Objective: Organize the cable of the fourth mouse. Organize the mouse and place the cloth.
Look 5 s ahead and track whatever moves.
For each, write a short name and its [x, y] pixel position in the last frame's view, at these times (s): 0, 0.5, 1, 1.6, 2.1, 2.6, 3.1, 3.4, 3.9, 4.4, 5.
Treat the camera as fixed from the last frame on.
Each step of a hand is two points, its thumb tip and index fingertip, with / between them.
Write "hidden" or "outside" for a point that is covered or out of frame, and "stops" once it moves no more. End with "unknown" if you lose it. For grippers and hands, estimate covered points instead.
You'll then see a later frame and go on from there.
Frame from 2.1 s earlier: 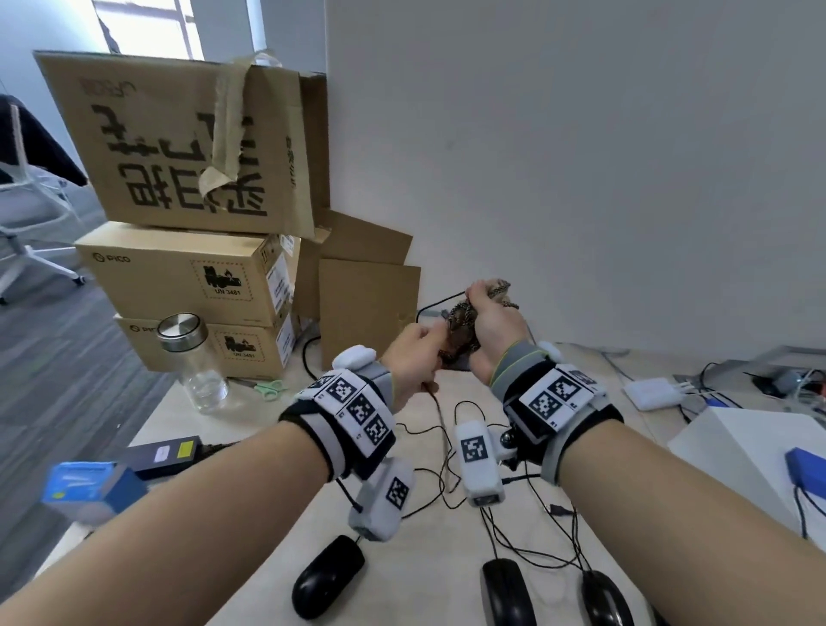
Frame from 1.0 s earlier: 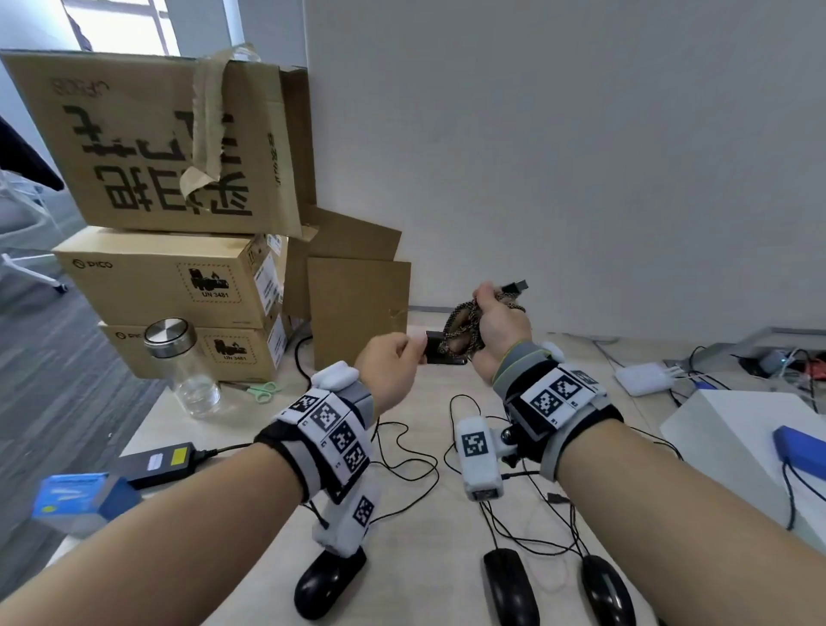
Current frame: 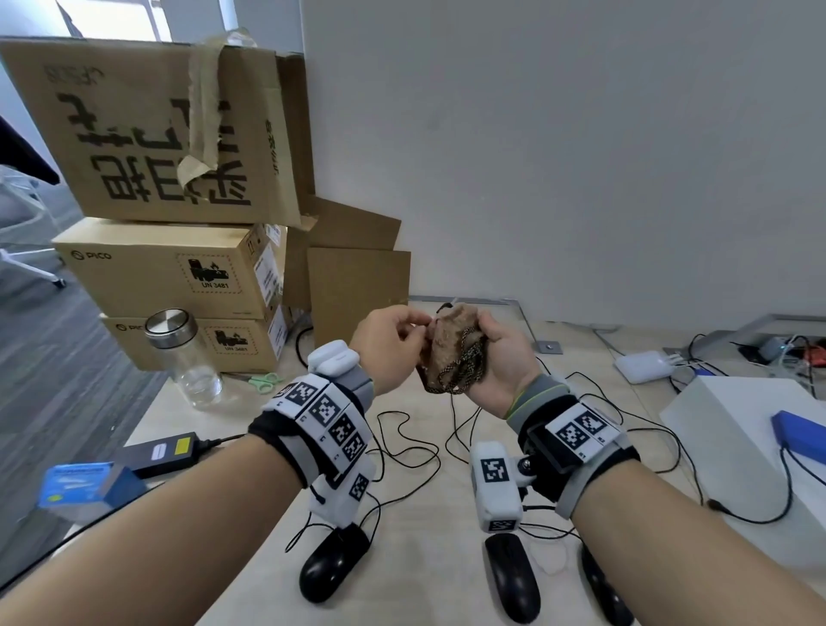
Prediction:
brown patterned cloth: [453, 348] [456, 337] [450, 334] [436, 361] [421, 456] [440, 477] [459, 469] [466, 455] [476, 402] [493, 475] [506, 511]
black wired mouse: [334, 563] [334, 563] [334, 563] [334, 563] [342, 539] [405, 493] [424, 524] [434, 519] [434, 519] [439, 524] [440, 544]
black wired mouse: [512, 576] [512, 576] [512, 576] [512, 576] [512, 576] [512, 576] [512, 576] [512, 576] [512, 576] [512, 576] [495, 544]
black USB mouse cable: [403, 445] [405, 430] [400, 425] [390, 450] [376, 458] [412, 425] [419, 431] [419, 434] [430, 397] [422, 402] [422, 402]
left hand: [419, 326]/[434, 321] [426, 319]/[431, 330] [431, 333]/[429, 343] [349, 456]/[334, 447] [346, 583]/[338, 522] [433, 512]/[400, 507] [421, 518]/[390, 493] [403, 483]/[402, 492] [407, 386]/[425, 376] [445, 539]/[446, 488] [442, 577]/[453, 520]
right hand: [481, 312]/[434, 319] [463, 316]/[443, 312] [435, 313]/[433, 317] [408, 365]/[415, 361] [402, 466]/[397, 462] [409, 483]/[418, 480] [455, 482]/[446, 474] [452, 464]/[448, 447] [459, 400]/[465, 389] [490, 498]/[496, 494] [480, 533]/[517, 515]

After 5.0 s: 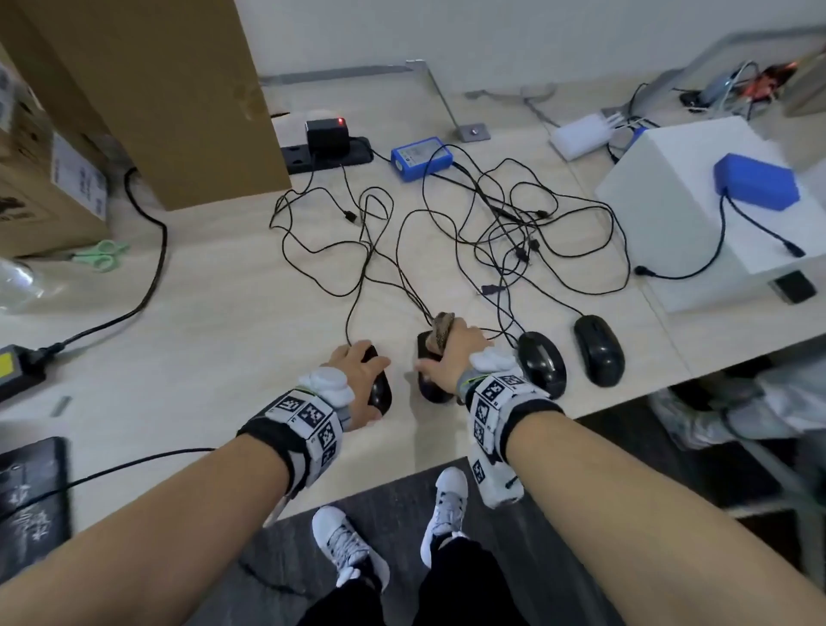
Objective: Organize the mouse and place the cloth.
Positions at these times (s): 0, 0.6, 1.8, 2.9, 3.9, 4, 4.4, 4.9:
brown patterned cloth: [441, 332] [535, 343] [508, 285] [188, 295] [237, 318] [230, 321] [233, 323] [246, 368]
black wired mouse: [432, 368] [448, 362] [453, 353] stops
left hand: [383, 411]/[387, 355] [459, 397]/[456, 347] [455, 331]/[430, 299] [87, 161]/[136, 202] [159, 271]/[145, 261] [197, 306]/[175, 268] [186, 293]/[159, 337] [224, 363]/[242, 393]
right hand: [416, 361]/[453, 332] [519, 368]/[547, 334] [490, 277]/[494, 281] [289, 237]/[294, 228] [288, 262]/[333, 217] [272, 274]/[306, 202] [285, 304]/[297, 311] [234, 331]/[253, 359]

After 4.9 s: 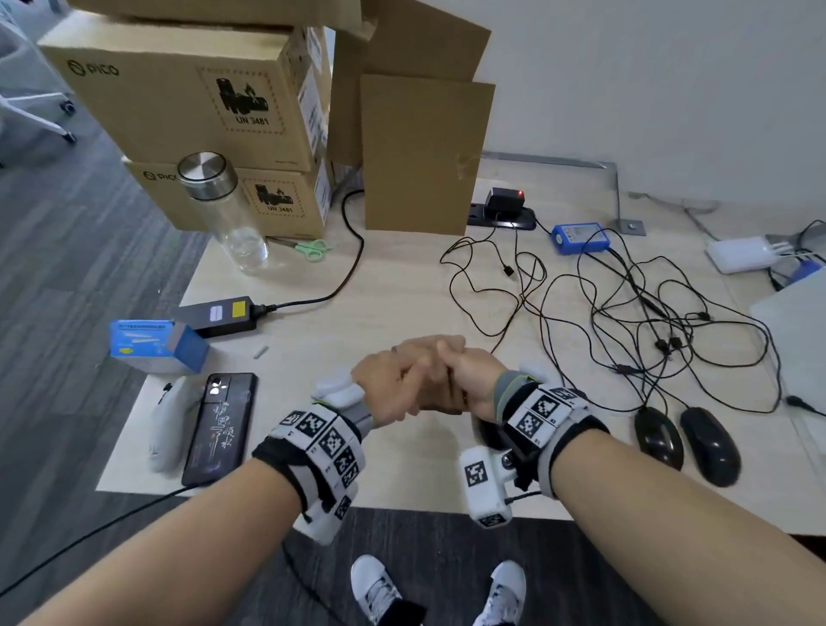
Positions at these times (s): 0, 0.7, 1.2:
brown patterned cloth: [430, 368] [426, 375] [420, 385]
left hand: [424, 358]/[427, 386] [383, 349]/[392, 360] [409, 405]/[427, 377]
right hand: [430, 336]/[424, 363] [448, 358]/[442, 361] [436, 393]/[431, 362]

